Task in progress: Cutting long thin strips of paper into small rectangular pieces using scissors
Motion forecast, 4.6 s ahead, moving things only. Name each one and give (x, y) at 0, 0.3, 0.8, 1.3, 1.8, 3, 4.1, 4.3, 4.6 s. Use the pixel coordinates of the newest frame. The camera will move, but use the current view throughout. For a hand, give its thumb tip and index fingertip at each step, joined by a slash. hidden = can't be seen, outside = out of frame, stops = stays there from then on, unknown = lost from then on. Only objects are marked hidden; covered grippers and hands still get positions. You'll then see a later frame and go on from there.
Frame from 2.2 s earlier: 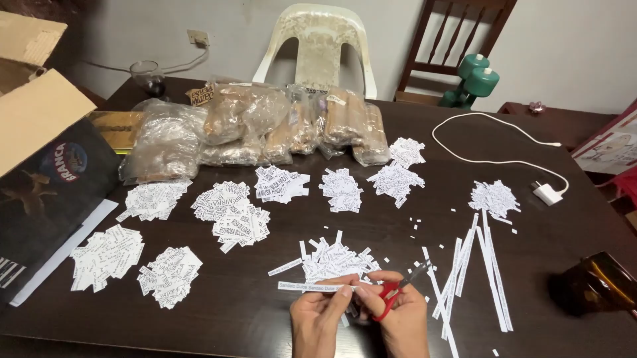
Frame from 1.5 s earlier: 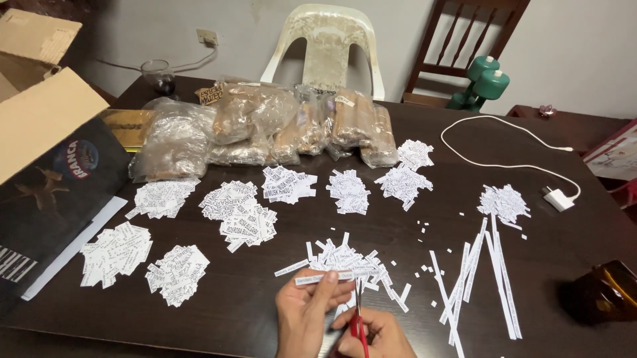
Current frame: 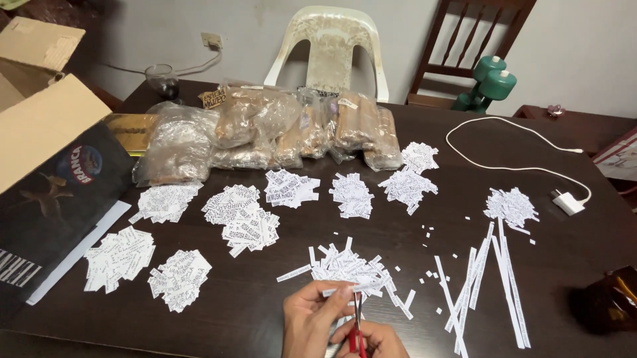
red-handled scissors: hidden hidden hidden outside outside (455, 274) (396, 318) (440, 314) (382, 332)
printed paper strip: (350, 289) (354, 298) (341, 298) hidden hidden hidden hidden hidden hidden
long printed paper strip: (450, 305) (450, 305) (450, 305) (450, 305) (441, 312) (330, 272) (334, 280) (339, 279) (347, 286)
left hand: (350, 288)/(355, 289) (357, 295)/(359, 301) (353, 294)/(356, 299) outside outside (336, 269)/(346, 289) (355, 277)/(358, 287) (359, 276)/(364, 285) (370, 282)/(373, 290)

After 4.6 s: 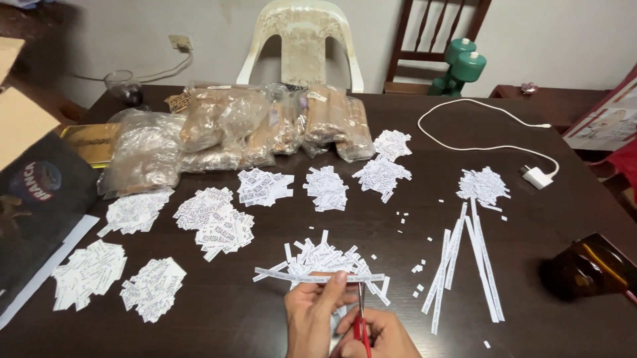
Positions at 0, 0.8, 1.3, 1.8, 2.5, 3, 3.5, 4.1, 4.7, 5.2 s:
red-handled scissors: (361, 320) (351, 310) (398, 289) (347, 323) (354, 316) (394, 292) (340, 324) (354, 323) (388, 296) (340, 324)
long printed paper strip: (320, 279) (300, 284) (314, 288) (310, 279) (304, 290) (316, 298) (319, 294) (305, 299) (325, 292) (319, 293)
left hand: (342, 273)/(347, 281) (336, 278)/(343, 285) (337, 289)/(341, 295) (320, 279)/(328, 283) (327, 287)/(332, 296) (321, 293)/(334, 294) (325, 289)/(332, 297) (325, 292)/(337, 295) (313, 289)/(322, 292) (323, 290)/(329, 296)
right hand: (346, 347)/(340, 337) (328, 327)/(334, 335) (360, 290)/(372, 280) (344, 355)/(322, 340) (330, 332)/(331, 334) (355, 295)/(364, 287) (323, 355)/(314, 346) (334, 323)/(333, 324) (356, 301)/(357, 295) (315, 351)/(316, 344)

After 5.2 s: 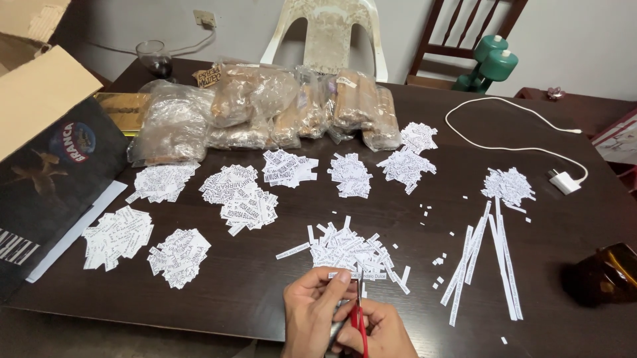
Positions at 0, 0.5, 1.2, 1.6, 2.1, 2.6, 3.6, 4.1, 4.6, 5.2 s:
red-handled scissors: (358, 308) (360, 307) outside outside outside (445, 343) (448, 290) (461, 290) (442, 302) (492, 290)
long printed paper strip: (462, 275) (462, 275) (470, 271) (471, 312) (425, 337) (388, 352) (381, 286) (362, 282) (412, 254) (404, 260)
left hand: (347, 273)/(352, 280) (347, 273)/(352, 280) (452, 355)/(461, 341) (435, 357)/outside outside unknown
right hand: (332, 332)/(334, 326) (337, 323)/(339, 330) outside/(518, 333) unknown

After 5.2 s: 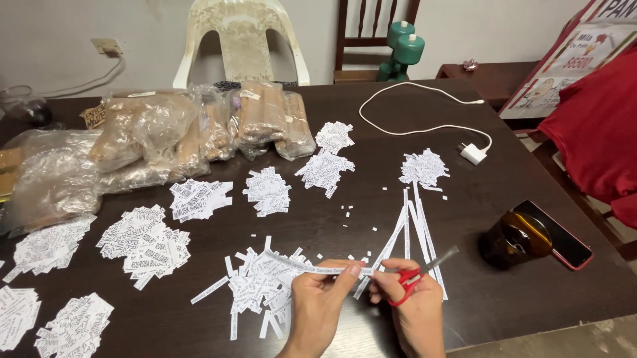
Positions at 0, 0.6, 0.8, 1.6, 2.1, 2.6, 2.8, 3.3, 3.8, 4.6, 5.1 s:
red-handled scissors: (415, 276) (326, 309) (305, 310) (335, 278) (333, 293) (304, 313) (303, 314) (338, 282) (304, 325) (334, 296) (329, 302)
long printed paper strip: (323, 270) (264, 270) (261, 283) (248, 292) (233, 279) (259, 287) (260, 288) (262, 300) (262, 282) (273, 296) (267, 286)
left hand: (355, 269)/(362, 268) (291, 263)/(299, 267) (285, 275)/(293, 282) (280, 287)/(287, 285) (248, 274)/(258, 273) (271, 281)/(281, 290) (271, 282)/(282, 290) (275, 293)/(286, 287) (258, 281)/(266, 283) (272, 292)/(285, 291) (255, 287)/(267, 288)
right hand: (378, 275)/(380, 266) (314, 338)/(302, 321) (287, 336)/(281, 326) (300, 286)/(308, 272) (312, 306)/(305, 298) (282, 336)/(280, 330) (280, 334)/(279, 333) (302, 288)/(312, 279) (291, 355)/(279, 341) (304, 306)/(303, 299) (305, 314)/(300, 309)

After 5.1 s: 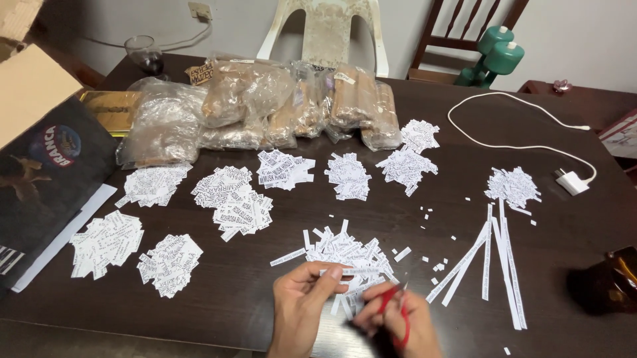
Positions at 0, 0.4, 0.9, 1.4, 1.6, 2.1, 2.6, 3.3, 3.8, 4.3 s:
red-handled scissors: (399, 301) (365, 314) (363, 314) (441, 327) (520, 338) (521, 344) (528, 339) (532, 342) outside outside
long printed paper strip: (349, 271) (362, 280) (361, 282) hidden hidden hidden hidden hidden hidden hidden
long printed paper strip: (457, 265) (457, 265) (457, 265) (457, 265) (457, 265) (457, 265) (457, 265) (457, 265) (457, 265) (427, 308)
left hand: (339, 269)/(347, 273) (353, 279)/(359, 285) (353, 280)/(359, 291) (372, 308)/(336, 324) (404, 355)/(410, 339) (435, 342)/(416, 271) (411, 330)/(396, 269) (413, 325)/(396, 255) outside/(432, 312) outside
right hand: (373, 307)/(366, 300) (344, 336)/(338, 331) (338, 332)/(338, 329) (450, 332)/(407, 344) (532, 350)/(479, 327) (493, 351)/(480, 307) (506, 346)/(483, 308) (512, 350)/(488, 309) outside/(476, 321) (460, 353)/(468, 334)

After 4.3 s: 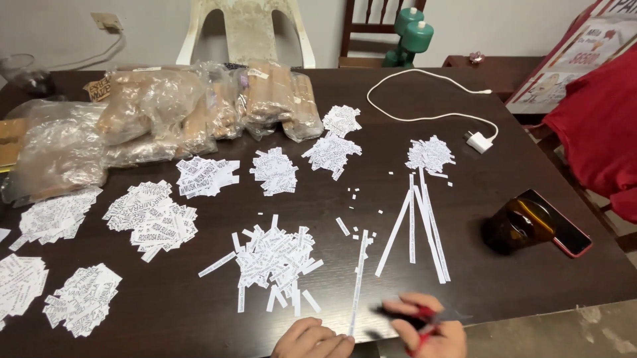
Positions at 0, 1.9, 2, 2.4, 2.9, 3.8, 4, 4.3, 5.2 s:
red-handled scissors: (430, 321) (336, 263) (343, 275) (365, 278) (362, 287) (368, 289) (371, 287) (369, 289) (355, 293)
long printed paper strip: (358, 283) (279, 283) (286, 293) (248, 314) (270, 259) (313, 250) (308, 251) (309, 251) (304, 253)
right hand: (394, 319)/(401, 299) (288, 252)/(310, 236) (293, 261)/(315, 245) (320, 258)/(342, 246) (346, 285)/(330, 283) (348, 310)/(344, 308) (348, 308)/(347, 299) (344, 308)/(345, 311) (338, 319)/(331, 305)

